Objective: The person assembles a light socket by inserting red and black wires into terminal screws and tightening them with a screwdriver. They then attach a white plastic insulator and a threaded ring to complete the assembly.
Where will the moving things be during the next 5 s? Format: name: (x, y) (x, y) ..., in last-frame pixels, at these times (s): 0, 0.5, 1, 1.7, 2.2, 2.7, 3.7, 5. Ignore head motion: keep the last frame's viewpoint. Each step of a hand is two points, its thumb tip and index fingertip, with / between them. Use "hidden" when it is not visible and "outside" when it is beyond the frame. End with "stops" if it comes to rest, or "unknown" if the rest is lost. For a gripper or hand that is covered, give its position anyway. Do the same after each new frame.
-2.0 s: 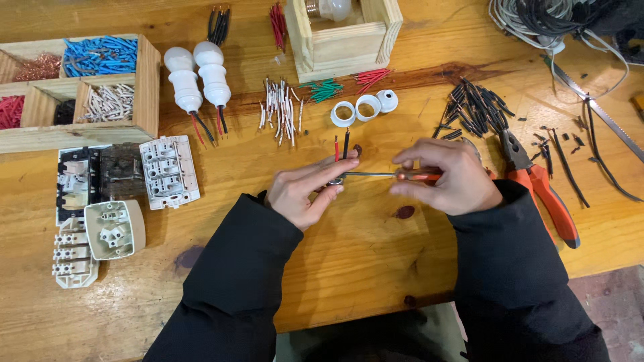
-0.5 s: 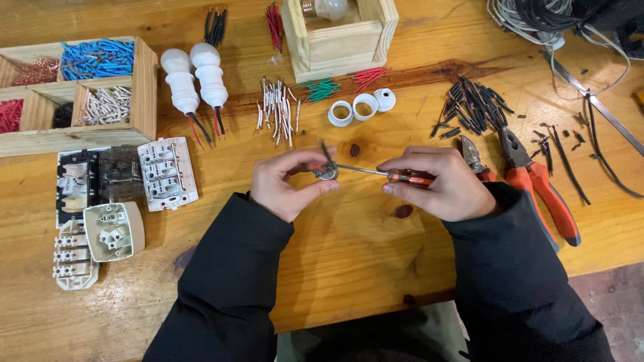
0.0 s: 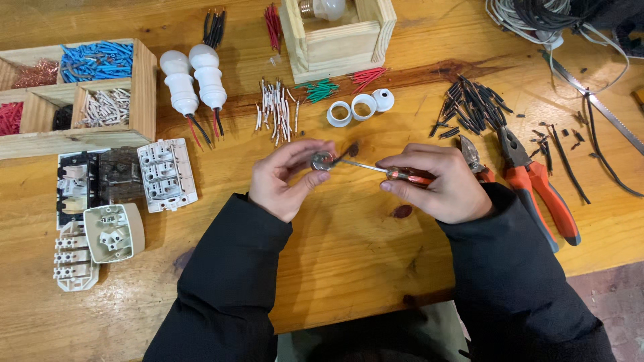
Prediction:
orange-handled screwdriver: (387, 171) (383, 174) (368, 181) (371, 181) (371, 185) (363, 183) (354, 180) (365, 189)
metal socket with red and black wires: (323, 161) (322, 159) (323, 174) (322, 174) (325, 176) (324, 173) (317, 156) (319, 157)
left hand: (334, 174)/(326, 143) (334, 169)/(325, 149) (333, 181)/(331, 165) (336, 184)/(331, 164) (338, 188)/(334, 168) (334, 185)/(327, 166) (327, 165)/(318, 135) (328, 166)/(318, 134)
right hand: (384, 185)/(378, 169) (383, 184)/(379, 160) (383, 187)/(370, 183) (376, 187)/(363, 178) (376, 196)/(363, 186) (367, 192)/(362, 185) (356, 191)/(352, 184) (355, 197)/(349, 172)

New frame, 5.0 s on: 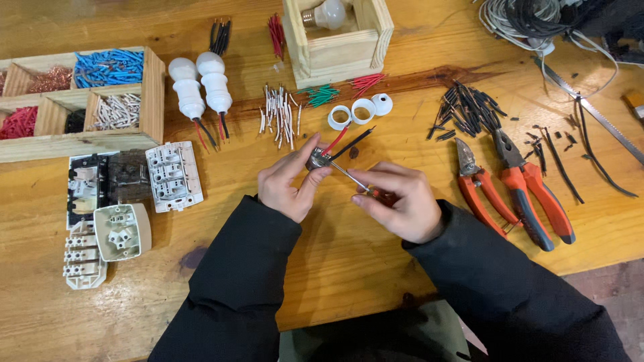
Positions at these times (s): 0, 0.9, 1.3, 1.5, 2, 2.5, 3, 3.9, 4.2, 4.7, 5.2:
orange-handled screwdriver: (364, 187) (415, 143) (416, 136) (415, 136) (410, 132) stops
metal socket with red and black wires: (320, 158) (303, 145) (319, 157) (324, 161) (351, 192) (350, 180) (352, 183) (349, 179) (336, 175) (329, 179) (334, 186)
left hand: (329, 167)/(320, 136) (313, 152)/(302, 132) (339, 169)/(311, 145) (341, 171)/(318, 145) (369, 203)/(365, 183) (364, 188)/(359, 168) (367, 190)/(364, 168) (366, 188)/(358, 162) (353, 180)/(349, 162) (349, 182)/(345, 178) (355, 186)/(351, 185)
right hand: (355, 197)/(349, 173) (411, 147)/(407, 122) (415, 140)/(414, 125) (414, 143)/(414, 130) (382, 172)/(388, 138) (384, 170)/(383, 156) (377, 166)/(380, 158) (375, 172)/(380, 144) (381, 172)/(393, 137) (375, 177)/(376, 173) (374, 169)/(377, 165)

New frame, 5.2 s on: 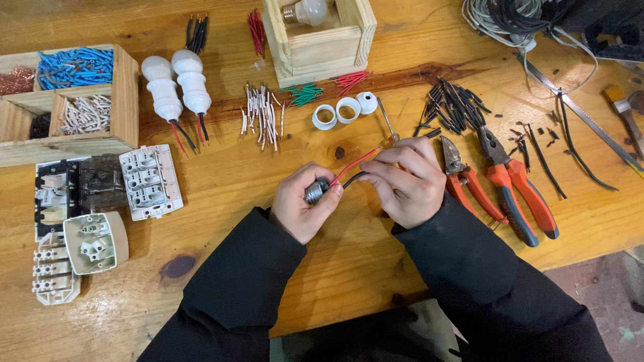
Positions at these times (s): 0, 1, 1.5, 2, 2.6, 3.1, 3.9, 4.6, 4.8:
metal socket with red and black wires: (319, 188) (319, 188) (321, 191) (321, 191) (322, 191) (320, 188) (335, 195) (325, 164) (324, 166)
left hand: (341, 187)/(336, 186) (342, 190)/(336, 190) (343, 193)/(338, 193) (340, 191)/(338, 191) (343, 192)/(338, 192) (344, 191)/(340, 188) (338, 176)/(350, 194) (321, 169)/(334, 185) (322, 170)/(334, 185)
right hand: (359, 169)/(362, 165) (370, 162)/(388, 137) (362, 174)/(367, 149) (360, 173)/(365, 163) (362, 170)/(366, 160) (362, 169)/(368, 151) (346, 171)/(361, 137) (370, 117)/(367, 95) (372, 110)/(375, 89)

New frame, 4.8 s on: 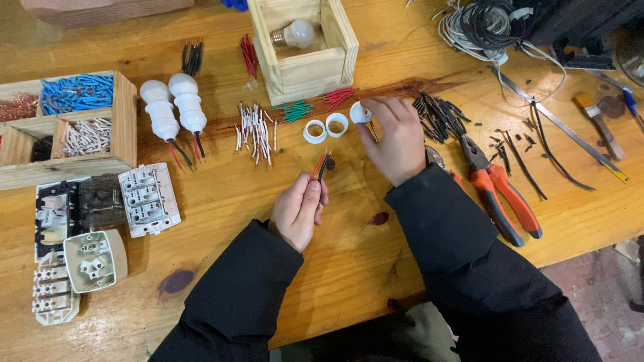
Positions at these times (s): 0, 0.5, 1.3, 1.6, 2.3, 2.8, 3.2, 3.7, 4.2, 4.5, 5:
metal socket with red and black wires: (316, 178) (320, 182) (318, 188) (315, 192) (320, 176) stops
white plastic socket cap: (360, 113) (337, 156) (325, 171) (323, 178) (345, 146) (348, 144) (350, 147) (347, 149) (336, 161) stops
left hand: (314, 182)/(327, 196) (317, 184)/(326, 202) (323, 186)/(325, 202) (327, 181)/(322, 197) (319, 190)/(314, 155) (325, 190)/(317, 162) (326, 193)/(315, 166) (325, 194)/(314, 166) (327, 195)/(314, 166) stops
right hand: (360, 124)/(361, 105) (343, 171)/(341, 141) (330, 187)/(331, 144) (330, 194)/(328, 145) (350, 155)/(348, 126) (358, 151)/(348, 129) (358, 157)/(345, 133) (356, 159)/(341, 135) (346, 172)/(334, 151) (345, 169)/(336, 148) (347, 167)/(341, 148)

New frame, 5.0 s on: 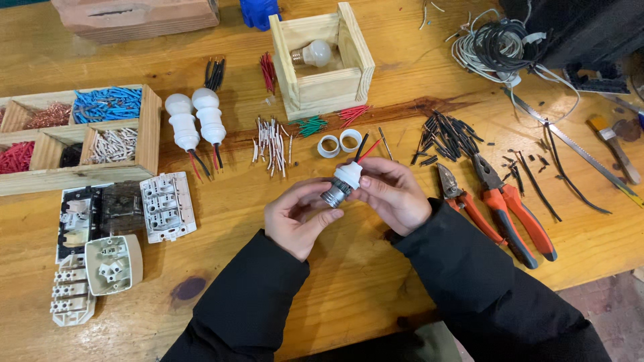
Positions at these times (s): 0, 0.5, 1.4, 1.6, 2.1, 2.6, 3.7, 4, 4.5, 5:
white plastic socket cap: (349, 175) (349, 176) (360, 183) (356, 182) (347, 177) (346, 178) (337, 176) (349, 183) (355, 186) (346, 180)
right hand: (360, 182)/(355, 164) (362, 182)/(352, 163) (367, 169)/(367, 165) (366, 167)/(366, 164) (356, 181)/(354, 165) (354, 181)/(349, 165) (358, 175)/(351, 161) (367, 165)/(358, 147) (372, 165)/(379, 162) (360, 177)/(365, 158)

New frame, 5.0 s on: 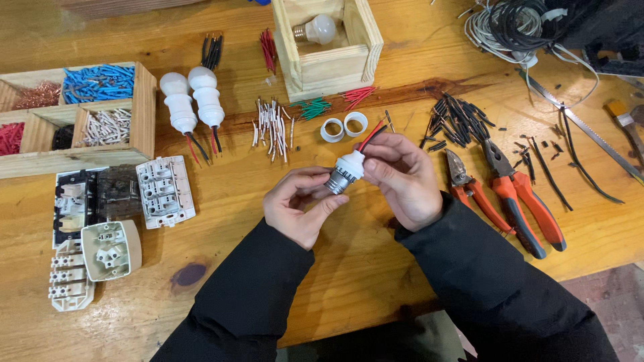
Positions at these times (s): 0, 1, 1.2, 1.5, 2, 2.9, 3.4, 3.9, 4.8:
white plastic socket cap: (351, 165) (350, 166) (350, 166) (349, 168) (347, 169) (339, 163) (342, 165) (338, 172) (332, 168)
left hand: (345, 196)/(328, 178) (344, 194)/(326, 179) (345, 195)/(325, 180) (343, 193)/(326, 178) (344, 195)/(326, 179) (342, 188)/(322, 176) (340, 189)/(328, 157) (351, 200)/(328, 164) (345, 192)/(320, 166)
right hand: (367, 162)/(372, 142) (358, 175)/(373, 137) (356, 176)/(367, 131) (356, 176)/(357, 136) (354, 176)/(350, 143) (344, 182)/(349, 155) (348, 178)/(347, 160) (350, 179)/(345, 165) (339, 192)/(338, 164)

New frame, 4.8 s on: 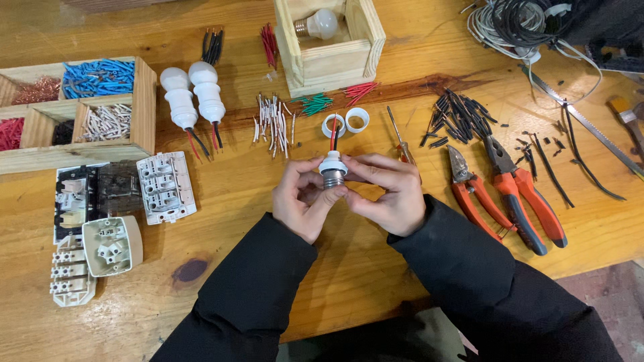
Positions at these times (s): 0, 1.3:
left hand: (345, 188)/(321, 162) (325, 174)/(328, 148)

